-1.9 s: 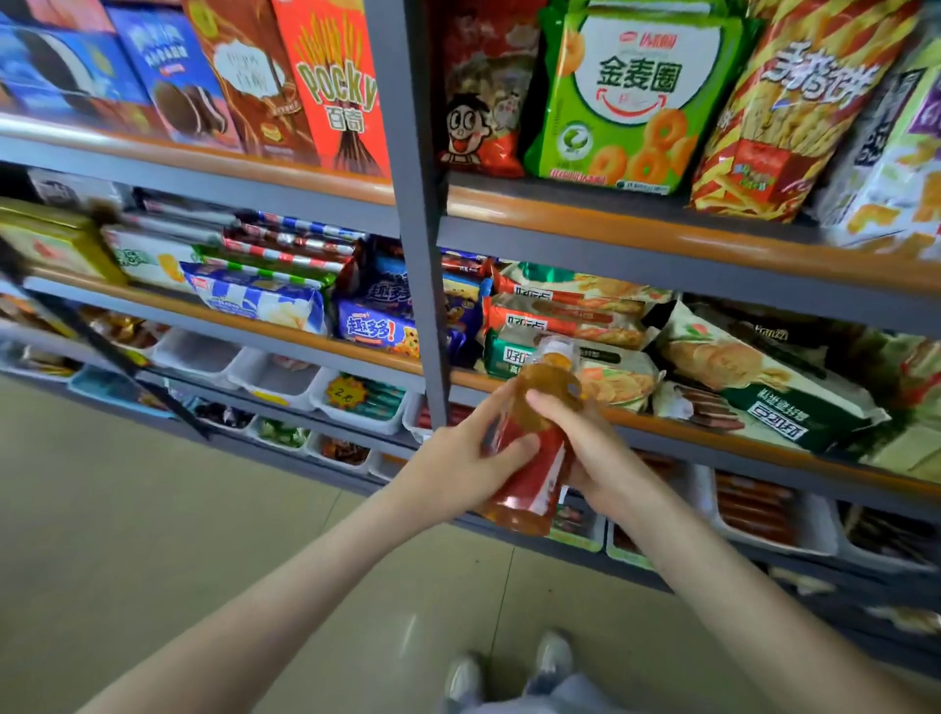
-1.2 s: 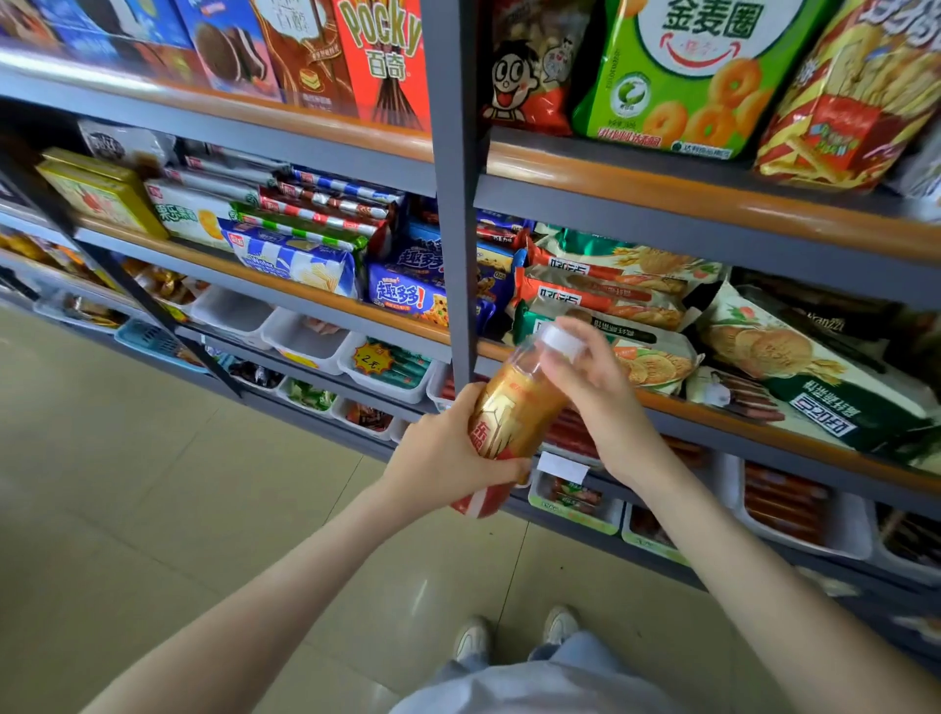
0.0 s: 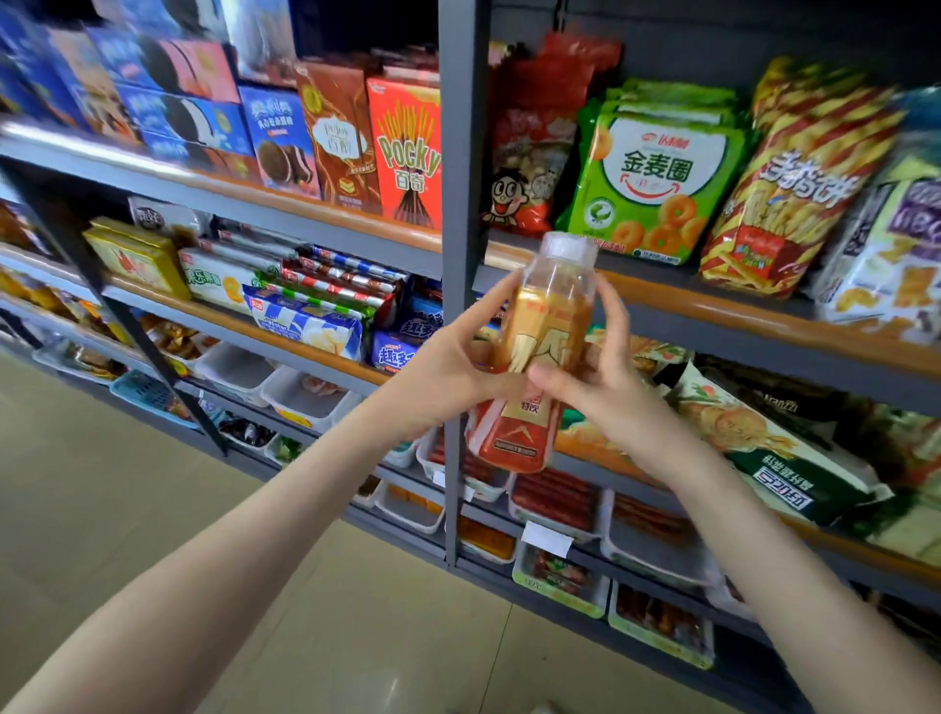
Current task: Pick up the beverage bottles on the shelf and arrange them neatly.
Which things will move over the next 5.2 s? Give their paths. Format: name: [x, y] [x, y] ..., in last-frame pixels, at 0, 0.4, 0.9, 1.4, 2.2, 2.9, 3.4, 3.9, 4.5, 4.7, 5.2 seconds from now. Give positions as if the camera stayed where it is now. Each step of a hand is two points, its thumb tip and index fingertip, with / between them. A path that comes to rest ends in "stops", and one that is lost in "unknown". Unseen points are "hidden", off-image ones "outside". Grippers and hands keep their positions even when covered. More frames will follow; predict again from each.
gold and red drink bottle: [535, 353] [791, 6] outside outside outside stops
gold and red drink bottle: hidden outside outside outside outside outside hidden hidden [613, 418] [565, 449] [483, 499]
left hand: [534, 386]/[527, 269] [686, 28]/outside outside outside outside outside unknown
right hand: [528, 363]/[592, 259] [714, 137]/outside outside outside outside outside unknown

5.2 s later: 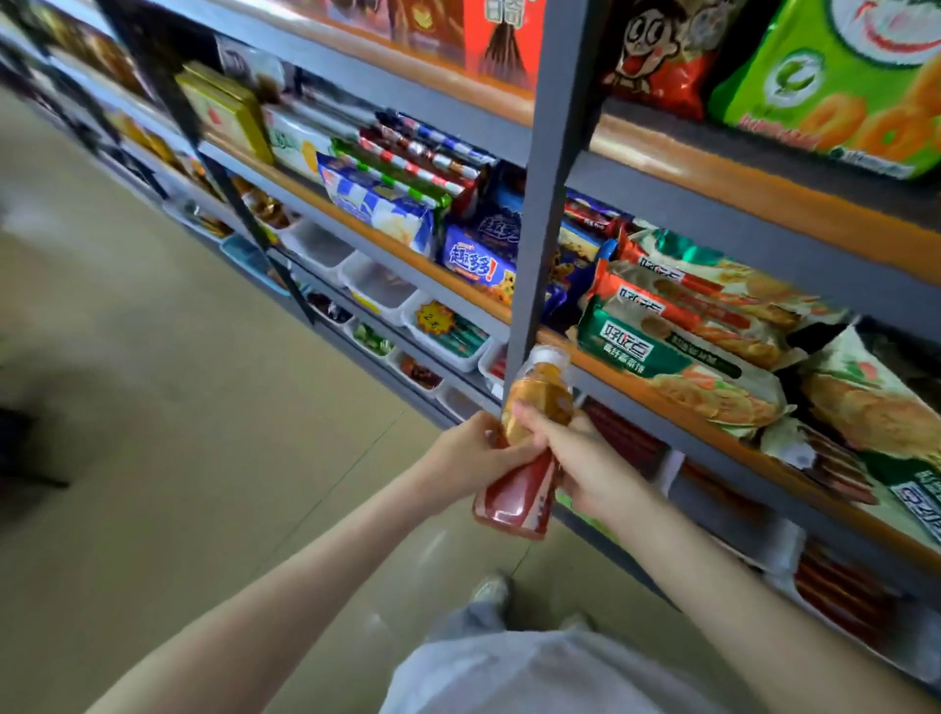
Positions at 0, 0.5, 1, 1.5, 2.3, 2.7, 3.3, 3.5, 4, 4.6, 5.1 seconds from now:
gold and red drink bottle: [528, 442] [482, 432] [479, 426] [437, 402] hidden hidden hidden hidden hidden hidden hidden
left hand: [552, 433]/[512, 431] [474, 423]/[481, 433] [475, 375]/[498, 412] [448, 360]/[467, 387] unknown
right hand: [506, 399]/[521, 406] [480, 439]/[483, 378] [472, 465]/[469, 374] [494, 433]/[441, 365] unknown

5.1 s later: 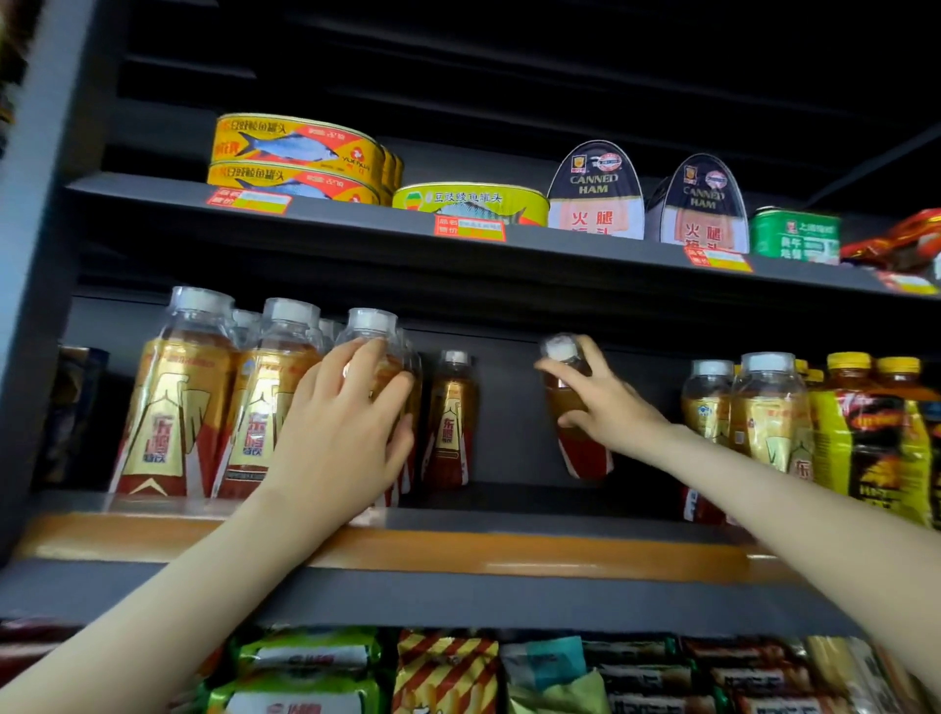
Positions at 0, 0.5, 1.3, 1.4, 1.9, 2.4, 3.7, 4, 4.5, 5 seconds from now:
gold and red drink bottle: [575, 408] [549, 439] outside outside hidden outside hidden outside outside [553, 413]
left hand: [402, 410]/[388, 388] [581, 573]/[512, 392] outside outside unknown
right hand: [565, 415]/[536, 360] [578, 449]/[632, 288] outside outside outside outside unknown

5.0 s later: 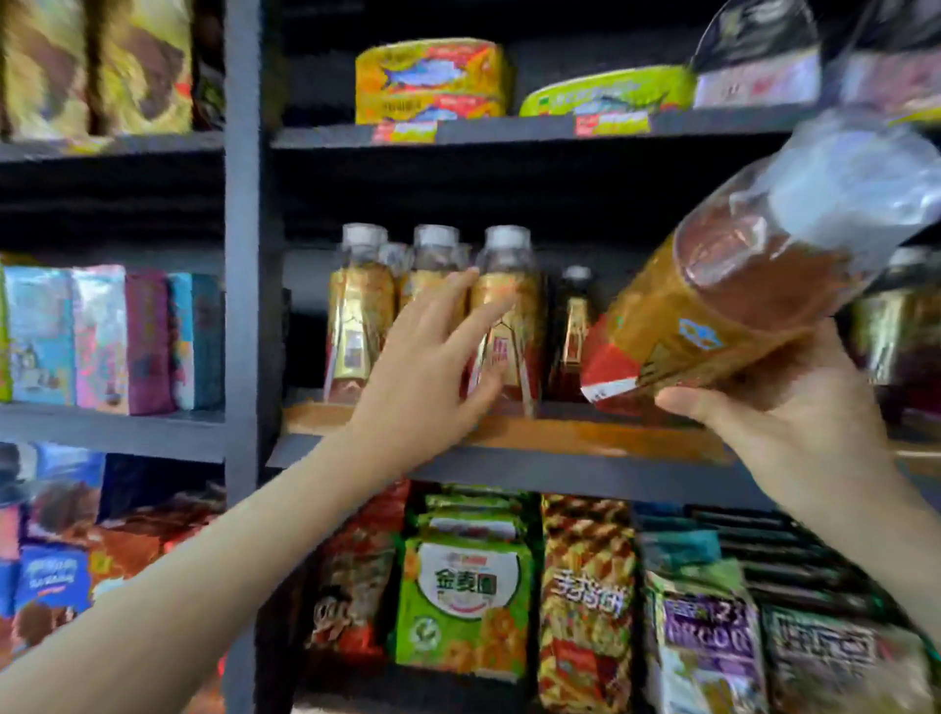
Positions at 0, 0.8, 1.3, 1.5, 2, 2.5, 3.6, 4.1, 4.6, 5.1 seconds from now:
gold and red drink bottle: [743, 280] [590, 339] [577, 335] [574, 338] [574, 321] stops
left hand: [498, 355]/[495, 299] [518, 340]/[516, 268] [515, 339]/[518, 272] [514, 340]/[516, 274] [652, 351]/[638, 318] [843, 397]/[829, 365] outside outside outside outside
right hand: [634, 410]/[712, 298] [581, 363]/[617, 299] [569, 367]/[584, 312] [559, 372]/[559, 344] [759, 290]/[767, 207] [909, 359]/outside outside outside outside outside

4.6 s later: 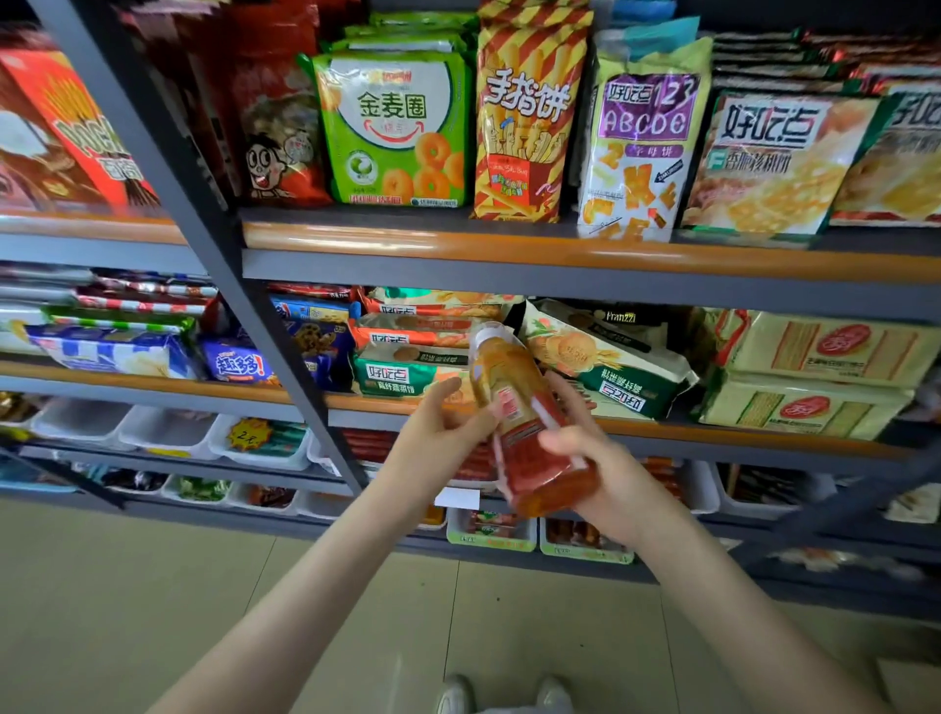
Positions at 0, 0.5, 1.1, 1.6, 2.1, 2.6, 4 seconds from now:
gold and red drink bottle: [526, 421] [494, 450] [493, 426] [485, 417] outside hidden outside
left hand: [505, 399]/[469, 371] [503, 422]/[504, 441] [487, 414]/[487, 418] [509, 419]/[471, 379] [466, 29]/[475, 60] outside outside
right hand: [521, 455]/[529, 370] [482, 464]/[482, 410] [528, 457]/[493, 403] [473, 474]/[502, 336] [508, 223]/outside unknown

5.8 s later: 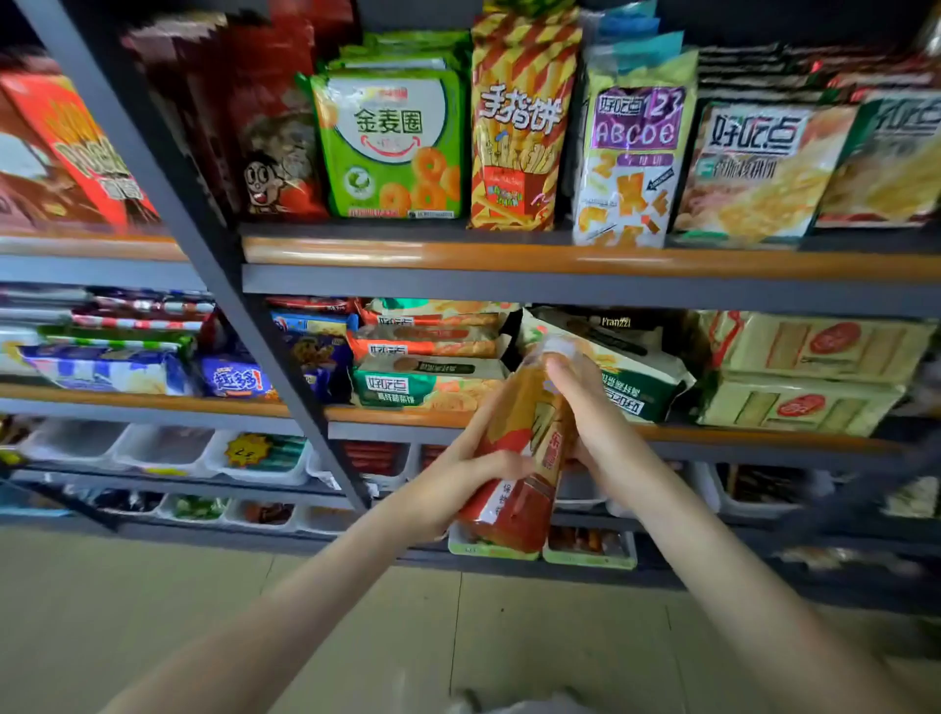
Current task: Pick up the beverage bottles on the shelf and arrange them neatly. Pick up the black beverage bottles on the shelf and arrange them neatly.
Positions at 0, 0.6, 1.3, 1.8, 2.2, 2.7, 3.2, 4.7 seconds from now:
gold and red drink bottle: [526, 446] [534, 448] [537, 442] [507, 435] [484, 382] [469, 354] outside outside
left hand: [544, 469]/[532, 394] [520, 444]/[515, 437] [552, 492]/[514, 436] [476, 458]/[475, 383] [503, 389]/[498, 393] [466, 318]/[484, 342] outside outside
right hand: [541, 353]/[546, 345] [538, 433]/[533, 395] [518, 461]/[548, 389] [537, 489]/[527, 416] [507, 487]/[507, 369] [490, 462]/[473, 319] outside outside

